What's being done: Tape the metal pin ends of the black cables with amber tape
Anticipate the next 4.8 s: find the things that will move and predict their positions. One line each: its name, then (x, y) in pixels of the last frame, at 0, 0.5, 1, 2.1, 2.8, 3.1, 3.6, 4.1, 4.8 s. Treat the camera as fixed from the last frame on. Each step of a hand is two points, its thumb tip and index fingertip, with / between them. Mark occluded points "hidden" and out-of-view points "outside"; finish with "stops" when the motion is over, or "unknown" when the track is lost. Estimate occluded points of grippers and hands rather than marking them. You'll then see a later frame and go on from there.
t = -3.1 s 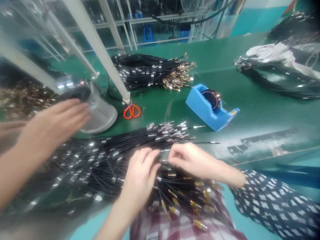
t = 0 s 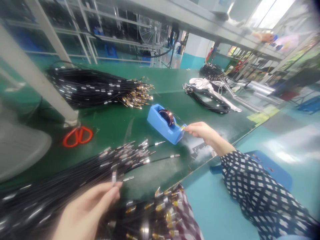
black cable with metal pin: hidden hidden (117, 185) (102, 192) (114, 183) (113, 185) (113, 185) (111, 182) (115, 186)
right hand: (184, 129)/(184, 131) (184, 130)/(186, 133) (179, 141)/(180, 143) (125, 175)/(120, 179) (118, 181)/(120, 185) (109, 190)/(113, 191) (109, 187)/(114, 188) (109, 188)/(113, 193) (101, 191)/(116, 198)

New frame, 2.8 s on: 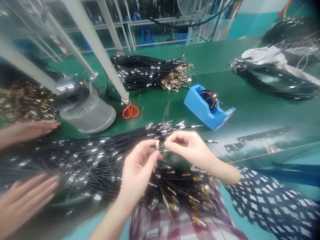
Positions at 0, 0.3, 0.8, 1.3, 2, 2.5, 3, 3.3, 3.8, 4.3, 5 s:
black cable with metal pin: (158, 148) (156, 149) (156, 149) (154, 146) (153, 151) (151, 150) (154, 153) (153, 150) (152, 148) (152, 147) (151, 154)
left hand: (160, 151)/(159, 142) (160, 152)/(156, 144) (160, 152)/(157, 145) (158, 149)/(156, 146) (153, 145)/(158, 150) (153, 146)/(154, 152) (164, 155)/(155, 154) (158, 155)/(154, 159) (158, 152)/(153, 156) (156, 151)/(156, 158) (157, 160)/(154, 166)
right hand: (165, 145)/(166, 148) (158, 149)/(160, 151) (158, 148)/(160, 150) (158, 148)/(160, 153) (153, 148)/(161, 157) unknown

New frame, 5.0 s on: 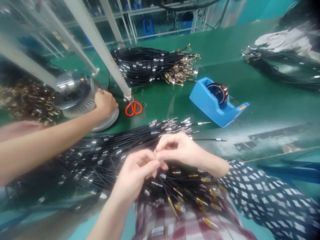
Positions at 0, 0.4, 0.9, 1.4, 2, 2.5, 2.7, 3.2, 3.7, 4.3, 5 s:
black cable with metal pin: (156, 155) (177, 205) (177, 192) (177, 192) (177, 192) (177, 192) (177, 192) hidden hidden hidden hidden
small bunch of black cables: hidden hidden hidden hidden hidden hidden hidden (157, 135) (151, 130) (148, 130) (146, 144)
black cable with metal pin: hidden hidden hidden hidden hidden hidden hidden (212, 130) (209, 123) (221, 122) (192, 148)
left hand: (162, 160)/(159, 166) (175, 210)/(183, 207) (157, 161)/(159, 158) (156, 157)/(160, 153) (153, 149)/(155, 143) (152, 143)/(155, 142) (150, 143)/(153, 142) (154, 143)/(151, 140) (148, 136)/(147, 146) (147, 137)/(145, 144) unknown
right hand: (154, 159)/(157, 156) (173, 147)/(173, 146) (165, 150)/(167, 152) (167, 155)/(164, 153) (183, 135)/(182, 132) (201, 126)/(199, 126) (205, 124)/(203, 125) (181, 139)/(175, 131) (186, 129)/(186, 124) (196, 130)/(191, 135) (188, 161)/(183, 158)

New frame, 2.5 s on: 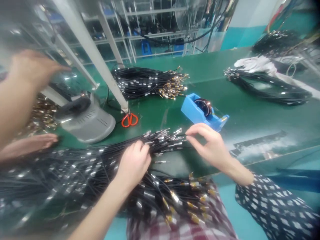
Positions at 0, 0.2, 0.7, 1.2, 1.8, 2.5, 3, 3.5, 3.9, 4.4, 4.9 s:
red-handled scissors: (130, 119) (130, 119) (130, 119) (130, 119) (130, 119) (130, 119) (130, 119) (130, 119) (130, 119) (130, 119) (121, 121)
small bunch of black cables: hidden hidden (150, 145) (144, 141) (141, 141) (139, 154) (138, 165) (143, 167) (139, 172) (130, 167) (117, 173)
black cable with metal pin: hidden hidden (198, 139) (193, 134) (199, 133) (181, 156) (164, 167) (157, 168) (157, 171) (150, 163) (141, 167)
left hand: (146, 153)/(149, 152) (144, 153)/(147, 152) (147, 152)/(145, 150) (142, 146)/(140, 155) (140, 146)/(138, 154) unknown
right hand: (189, 137)/(187, 136) (191, 134)/(189, 135) (171, 148)/(167, 141) (174, 139)/(175, 134) (179, 140)/(177, 144) (177, 168)/(173, 166) (158, 179)/(160, 183) (153, 169)/(156, 169) (154, 152)/(158, 152) (154, 135)/(151, 142) (120, 120)/(124, 118)

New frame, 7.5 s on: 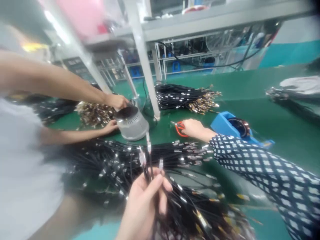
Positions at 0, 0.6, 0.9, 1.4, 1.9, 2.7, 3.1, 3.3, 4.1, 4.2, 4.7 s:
small bunch of black cables: (147, 171) (134, 180) (137, 182) (162, 169) (161, 166) (159, 168) (161, 169) (161, 170) (161, 167) (161, 167) (162, 170)
black cable with metal pin: (162, 167) (149, 176) (151, 175) (169, 165) (167, 165) (171, 166) (173, 167) (173, 167) (173, 167) (174, 165) (170, 168)
left hand: (164, 172)/(163, 174) (147, 181)/(153, 184) (153, 178)/(156, 181) (176, 170)/(173, 170) (177, 169)/(174, 174) (174, 171)/(170, 163) (175, 173)/(173, 163) (176, 173)/(173, 164) (175, 169)/(173, 166) (174, 168)/(173, 165) (178, 174)/(173, 178)
right hand: (182, 131)/(183, 130) (119, 120)/(121, 124) (132, 139)/(139, 143) (177, 162)/(186, 181) (181, 154)/(178, 170) (177, 167)/(180, 170) (175, 166)/(179, 170) (175, 167)/(179, 171) (174, 167)/(179, 173) (174, 167)/(179, 173) (173, 167)/(175, 172)

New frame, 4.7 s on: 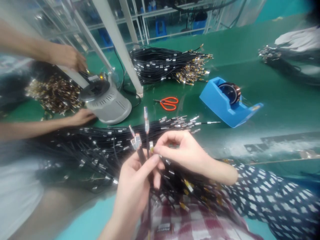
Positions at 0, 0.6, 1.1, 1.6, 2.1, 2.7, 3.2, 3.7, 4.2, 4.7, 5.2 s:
small bunch of black cables: (143, 153) (142, 152) (143, 153) (140, 158) (140, 156) (137, 151) (142, 154) (150, 154) (149, 152) (153, 152) (128, 162)
black cable with metal pin: (152, 149) (151, 148) (153, 152) (153, 152) (154, 157) (152, 153) (154, 157) (164, 155) (166, 155) hidden hidden
black cable with metal pin: hidden hidden hidden hidden hidden hidden hidden hidden hidden (164, 124) (170, 138)
left hand: (161, 155)/(157, 159) (160, 153)/(157, 160) (158, 153)/(159, 161) (160, 154)/(156, 158) (160, 161)/(157, 168) (156, 155)/(156, 164) (162, 157)/(159, 168) (169, 157)/(161, 160) (168, 155)/(169, 158) (169, 154)/(171, 158) (146, 156)/(150, 157)
right hand: (155, 148)/(158, 153) (153, 147)/(157, 151) (151, 151)/(157, 152) (155, 153)/(158, 156) (155, 159)/(157, 158) (159, 143)/(157, 147) (152, 159)/(157, 158) (163, 144)/(166, 148) (158, 146)/(169, 154) (168, 140)/(167, 137) (166, 143)/(174, 150)

